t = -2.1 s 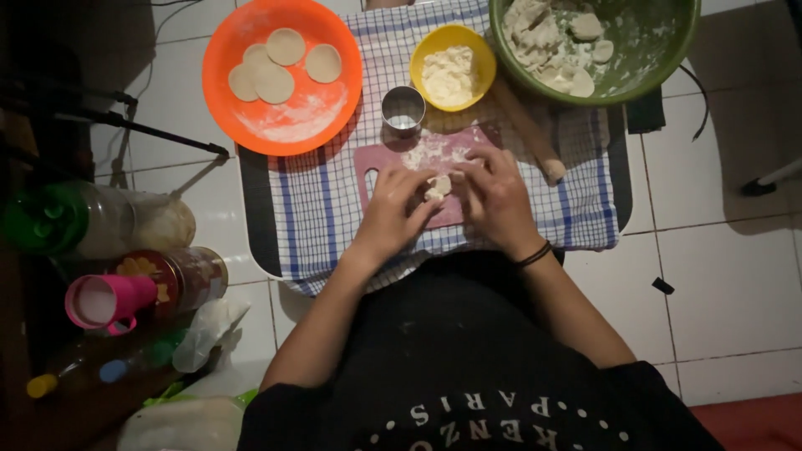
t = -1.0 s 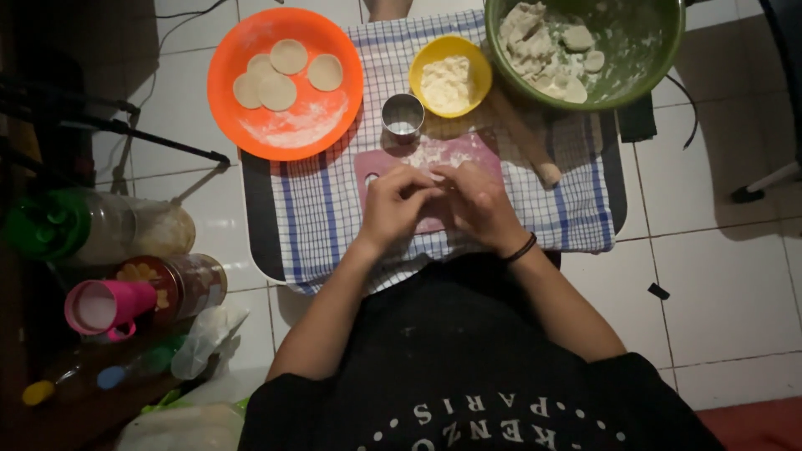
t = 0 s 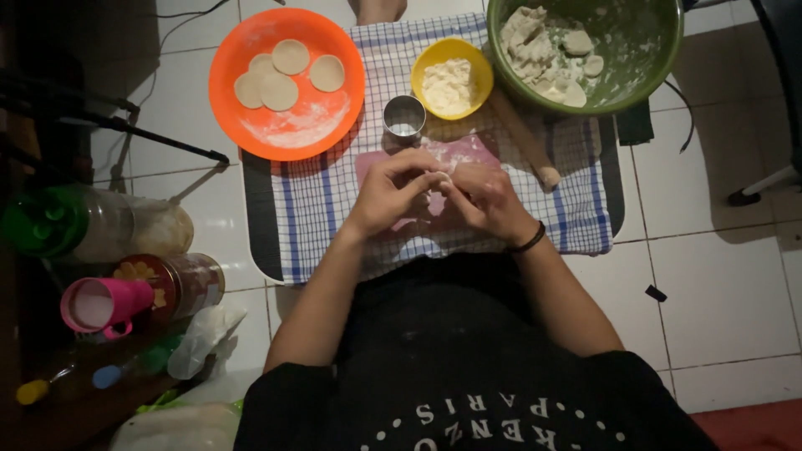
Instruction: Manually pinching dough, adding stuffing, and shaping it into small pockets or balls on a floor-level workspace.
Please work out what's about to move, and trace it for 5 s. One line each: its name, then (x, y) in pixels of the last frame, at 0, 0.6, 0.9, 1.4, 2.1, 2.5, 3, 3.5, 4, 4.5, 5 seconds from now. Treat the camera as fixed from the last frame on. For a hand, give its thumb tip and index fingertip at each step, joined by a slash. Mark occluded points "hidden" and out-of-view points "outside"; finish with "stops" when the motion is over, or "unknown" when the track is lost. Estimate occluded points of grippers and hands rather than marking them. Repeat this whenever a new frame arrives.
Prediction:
small piece of dough: (440, 177) (436, 173) (446, 166) (442, 181) (444, 170) (439, 175) (447, 179) (434, 186) (433, 187) (432, 190) (404, 181)
left hand: (440, 179)/(445, 170) (440, 163)/(435, 168) (453, 171)/(454, 169) (445, 171)/(448, 171) (449, 176)/(442, 168) (447, 181)/(441, 175) (451, 190)/(445, 176) (444, 189)/(436, 187) (441, 209)/(439, 178) (431, 174)/(434, 185) (396, 155)/(394, 154)
right hand: (442, 183)/(452, 200) (440, 192)/(448, 173) (447, 177)/(442, 184) (437, 195)/(449, 205) (446, 178)/(452, 184) (456, 178)/(449, 167) (450, 174)/(454, 175) (452, 184)/(443, 179) (438, 196)/(444, 194) (433, 197)/(437, 181) (419, 203)/(421, 193)

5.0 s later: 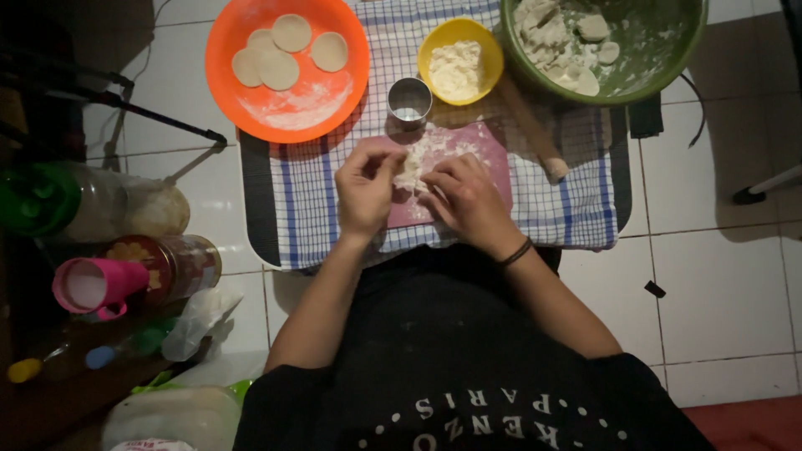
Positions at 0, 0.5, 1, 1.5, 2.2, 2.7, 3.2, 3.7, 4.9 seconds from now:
small piece of dough: (409, 173) (431, 167) (441, 167) (415, 153) (432, 157) (427, 157) (436, 164) (438, 158) (441, 156)
left hand: (401, 146)/(400, 145) (422, 158)/(425, 158) (441, 178)/(434, 161) (416, 159)/(408, 139) (418, 156)/(422, 145) (427, 165)/(417, 148) (440, 169)/(432, 152) (439, 164)/(437, 150) (435, 162)/(430, 149)
right hand: (423, 196)/(425, 185) (430, 176)/(436, 165) (448, 169)/(444, 165) (462, 166)/(466, 154) (439, 174)/(437, 167) (443, 170)/(447, 146) (435, 170)/(439, 155) (443, 167)/(442, 156) (448, 165)/(448, 154)

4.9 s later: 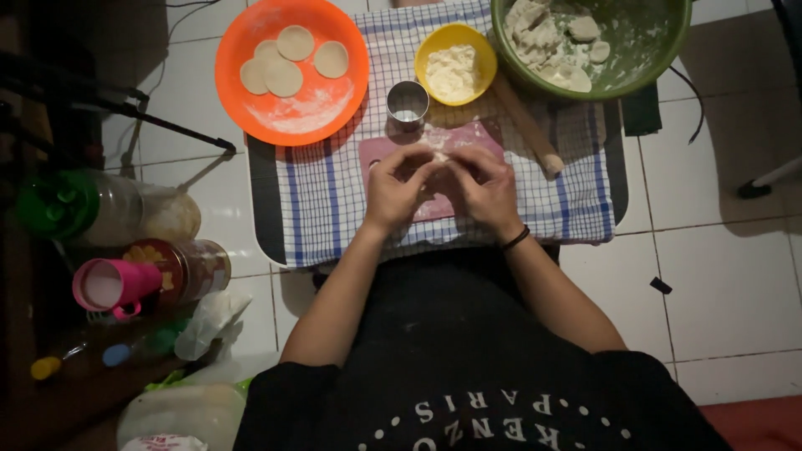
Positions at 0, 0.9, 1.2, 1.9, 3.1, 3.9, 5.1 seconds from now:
small piece of dough: (440, 157) (441, 160) (447, 162) (444, 168) (453, 89) (438, 95) (434, 80)
small yellow bowl: (455, 65) (455, 65) (455, 65) (455, 65) (455, 65) (451, 72) (446, 79)
round metal dough cutter: (406, 104) (406, 104) (406, 104) (406, 104) (406, 104) (394, 95) (388, 92)
left hand: (435, 162)/(430, 150) (440, 165)/(435, 153) (440, 171)/(441, 159) (427, 163)/(430, 158) (436, 171)/(433, 168) (410, 132)/(412, 117) (408, 151)/(412, 141)
right hand: (448, 164)/(447, 154) (443, 167)/(441, 152) (448, 168)/(449, 153) (450, 168)/(448, 156) (460, 105)/(457, 85) (436, 105)/(437, 89) (441, 88)/(430, 69)

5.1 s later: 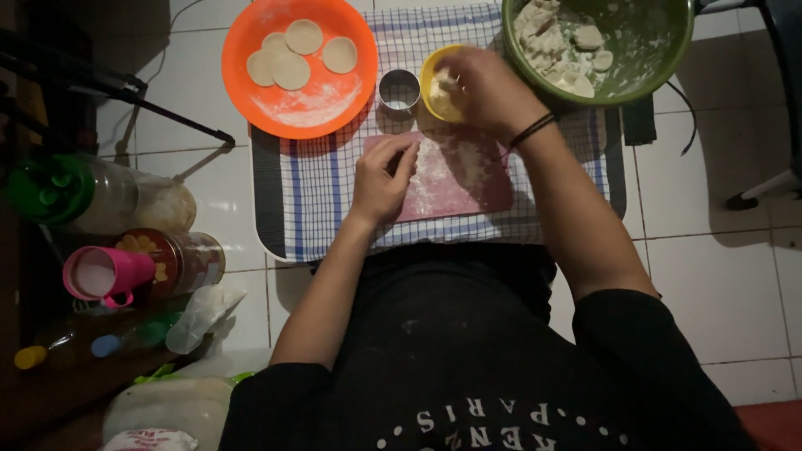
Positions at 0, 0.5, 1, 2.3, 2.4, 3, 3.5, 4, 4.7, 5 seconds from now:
small piece of dough: (445, 83) (446, 85) (448, 87) (440, 85) (439, 91) (450, 90) (460, 89) (453, 163) (462, 157) (479, 152)
left hand: (416, 151)/(420, 142) (415, 152)/(420, 148) (417, 154)/(420, 148) (416, 154)/(418, 149) (417, 153)/(421, 150) (418, 156)/(422, 150) (434, 170)/(428, 177) (439, 164)/(441, 151) (450, 172)/(455, 149) (449, 160)/(449, 145)
right hand: (452, 91)/(441, 72) (456, 98)/(456, 98) (443, 91)/(444, 89) (438, 99)/(439, 73) (440, 96)/(443, 88) (457, 84)/(451, 76) (454, 92)/(462, 71) (448, 173)/(453, 152) (462, 159)/(461, 142) (485, 144)/(479, 136)

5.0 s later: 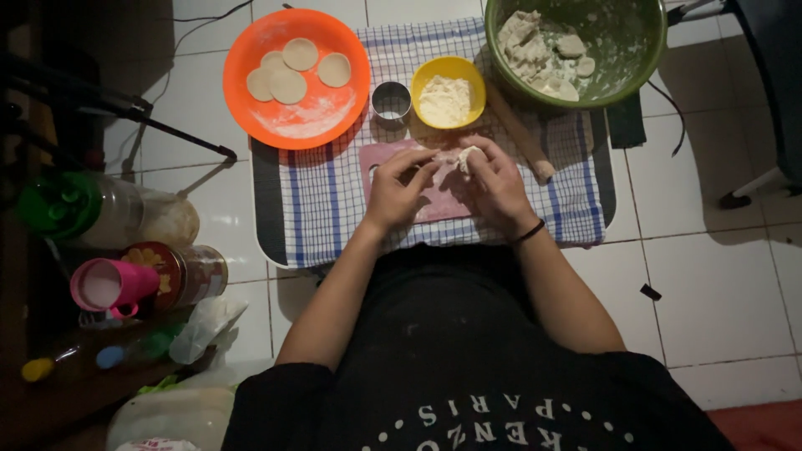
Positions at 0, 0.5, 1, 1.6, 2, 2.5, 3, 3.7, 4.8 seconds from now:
right hand: (474, 150)/(468, 143) (480, 154)/(467, 150) (505, 147)/(485, 189) (493, 144)/(465, 146) (472, 157)/(460, 138) (476, 144)/(459, 125) (466, 166)/(450, 154) (463, 165)/(448, 164) (479, 158)/(473, 205)

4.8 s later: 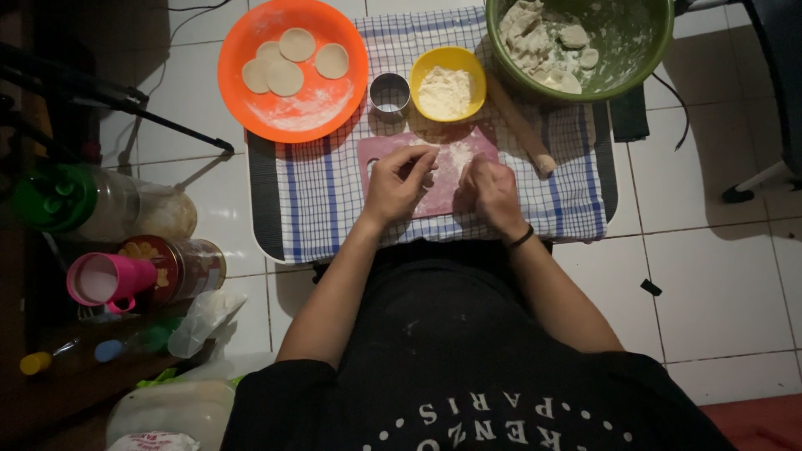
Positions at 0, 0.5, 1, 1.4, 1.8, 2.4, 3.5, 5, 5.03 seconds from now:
right hand: (480, 154)/(473, 201) (465, 156)/(451, 134) (471, 150)/(458, 148) (495, 141)/(487, 192) (466, 155)/(458, 132) (481, 147)/(467, 162) (478, 156)/(458, 162) (461, 155)/(454, 137) (461, 158)/(456, 140)

